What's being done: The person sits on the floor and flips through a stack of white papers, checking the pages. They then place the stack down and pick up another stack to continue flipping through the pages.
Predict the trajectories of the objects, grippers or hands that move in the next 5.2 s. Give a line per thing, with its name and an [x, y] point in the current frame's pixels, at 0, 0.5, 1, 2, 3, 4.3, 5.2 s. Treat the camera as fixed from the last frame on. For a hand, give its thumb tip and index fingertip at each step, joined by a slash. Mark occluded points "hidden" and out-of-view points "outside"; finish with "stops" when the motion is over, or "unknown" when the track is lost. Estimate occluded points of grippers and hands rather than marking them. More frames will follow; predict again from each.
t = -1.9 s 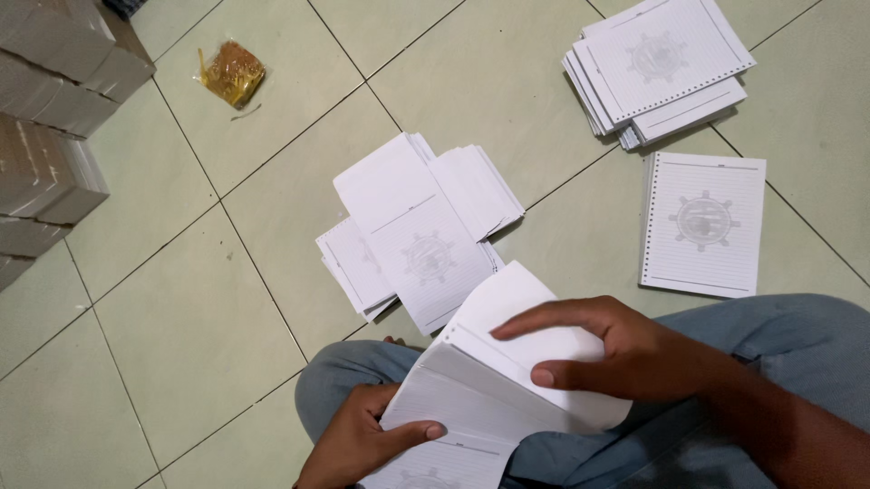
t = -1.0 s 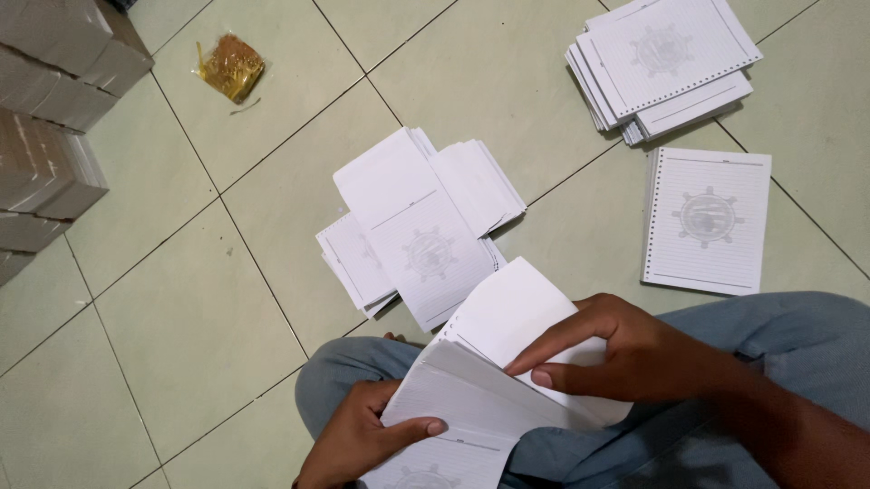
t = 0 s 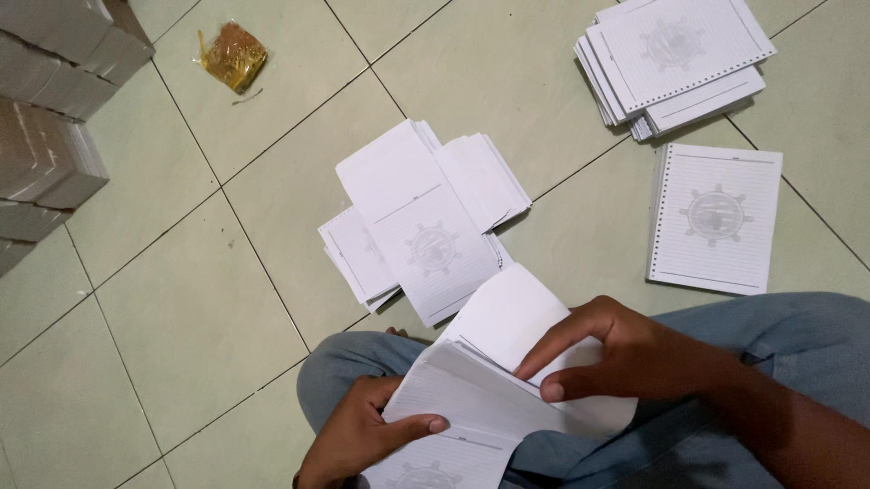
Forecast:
stack of white printed papers: [478, 393] [474, 399] [472, 389] [452, 425] [461, 421] stops
right hand: [545, 401]/[520, 385] [534, 399]/[517, 388] [537, 377]/[533, 382] [532, 380]/[513, 385] [524, 367]/[487, 307] [533, 376]/[506, 372] [528, 388]/[494, 374]

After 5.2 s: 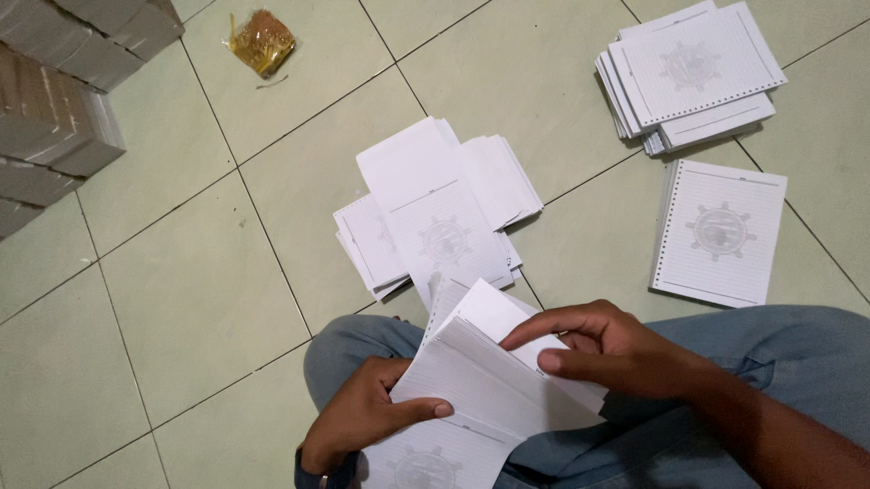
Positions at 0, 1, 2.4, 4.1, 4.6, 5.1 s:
stack of white printed papers: [470, 401] [470, 401] [470, 401] [451, 413] [437, 399] [440, 404]
bunch of white printed sheets: hidden hidden hidden [643, 186] [418, 214] [420, 219]
left hand: [453, 416]/[455, 405] [453, 414]/[449, 408] [452, 414]/[457, 402] [427, 423]/[414, 424] [402, 438]/[413, 421] [412, 419]/[424, 406]
right hand: [542, 368]/[507, 356] [541, 367]/[516, 359] [535, 379]/[511, 359] [612, 231]/[636, 193] [422, 227]/[444, 219] [497, 263]/[480, 270]

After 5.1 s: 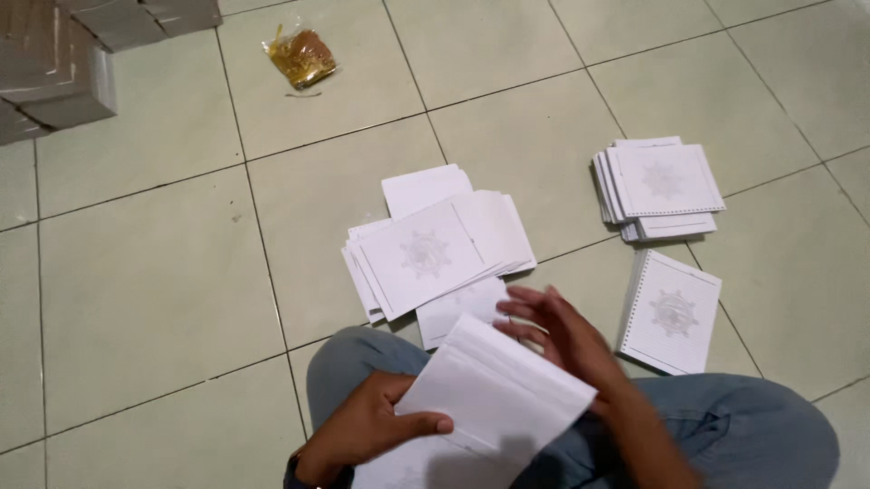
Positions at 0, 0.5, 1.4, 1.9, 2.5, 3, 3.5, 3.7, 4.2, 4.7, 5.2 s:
stack of white printed papers: [476, 417] [505, 432] [501, 428] stops
left hand: [453, 428]/[454, 419] [496, 440]/[494, 429] [495, 431]/[490, 425] [495, 431]/[481, 428] [496, 431]/[482, 428] [497, 432]/[487, 428] [496, 432]/[483, 429] [497, 431]/[494, 421] stops
right hand: [542, 297]/[512, 302] [570, 372]/[536, 360] [566, 372]/[541, 374] [563, 377]/[539, 375] [563, 384]/[540, 384] [563, 385]/[538, 381] [561, 386]/[535, 377] [559, 384]/[534, 377] [559, 383]/[534, 381] [557, 384]/[535, 387] [555, 383]/[526, 376]

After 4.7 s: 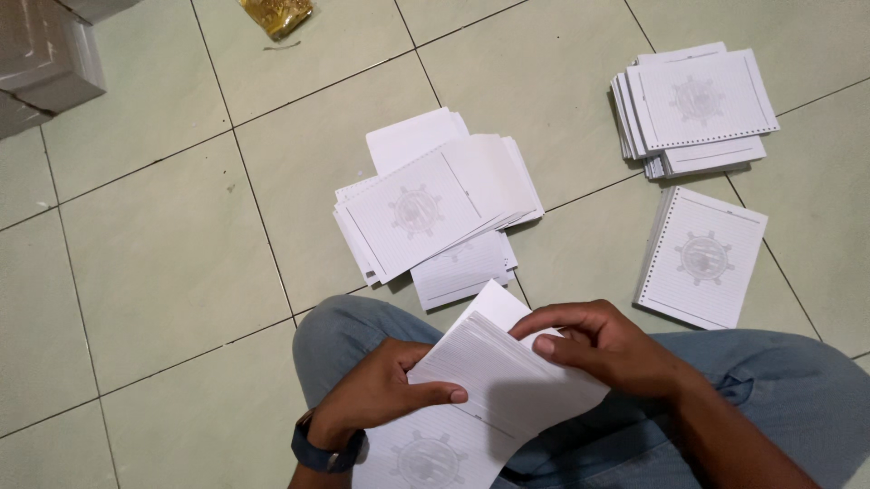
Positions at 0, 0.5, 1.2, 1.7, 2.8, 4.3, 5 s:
right hand: [537, 351]/[517, 353] [534, 349]/[507, 341] [534, 352]/[507, 353] [527, 364]/[502, 334] [528, 368]/[509, 362] [521, 371]/[504, 366] [520, 370]/[502, 367]

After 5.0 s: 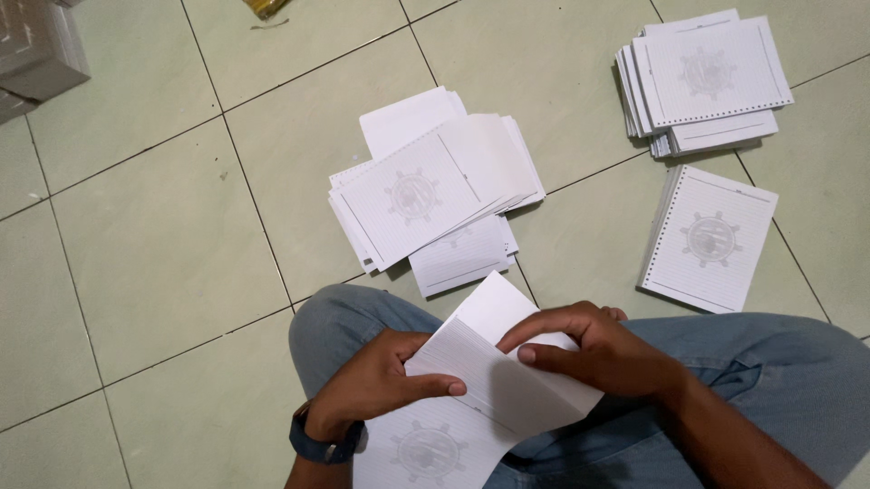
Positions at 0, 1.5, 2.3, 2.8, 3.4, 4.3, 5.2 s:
right hand: [520, 358]/[502, 355] [517, 365]/[498, 360] [515, 372]/[501, 360] [515, 377]/[500, 364] [513, 369]/[496, 369] [513, 378]/[496, 361] [511, 385]/[498, 373]

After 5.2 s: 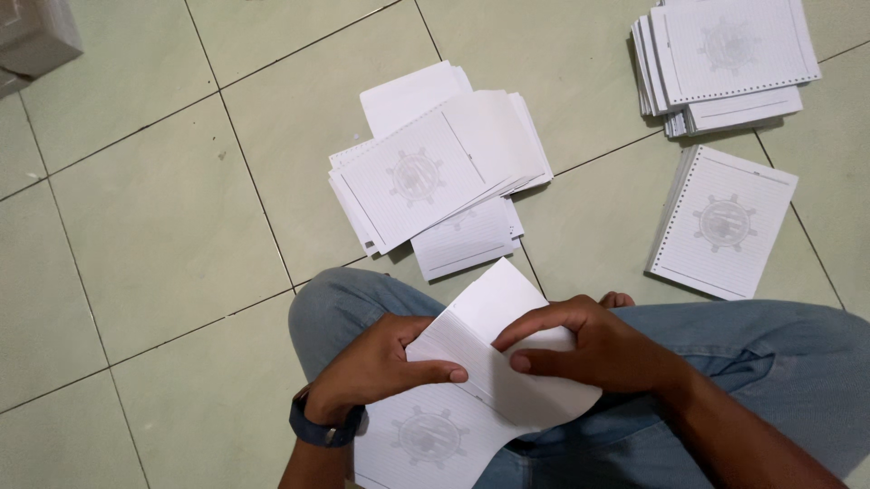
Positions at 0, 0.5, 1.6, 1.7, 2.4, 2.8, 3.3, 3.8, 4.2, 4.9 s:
left hand: [468, 383]/[477, 361] [467, 385]/[471, 364] [467, 385]/[473, 361] [468, 384]/[474, 361] [460, 396]/[466, 374] [476, 384]/[468, 368] [481, 361]/[477, 346] [478, 360]/[465, 353] [474, 369]/[477, 344] [475, 368]/[476, 349]
right hand: [516, 373]/[502, 360] [514, 367]/[498, 350] [514, 375]/[499, 364] [513, 374]/[496, 356] [513, 376]/[500, 367] [531, 378]/[509, 333] [524, 348]/[522, 379] [515, 350]/[496, 358] [514, 335]/[491, 328] [512, 349]/[499, 343]

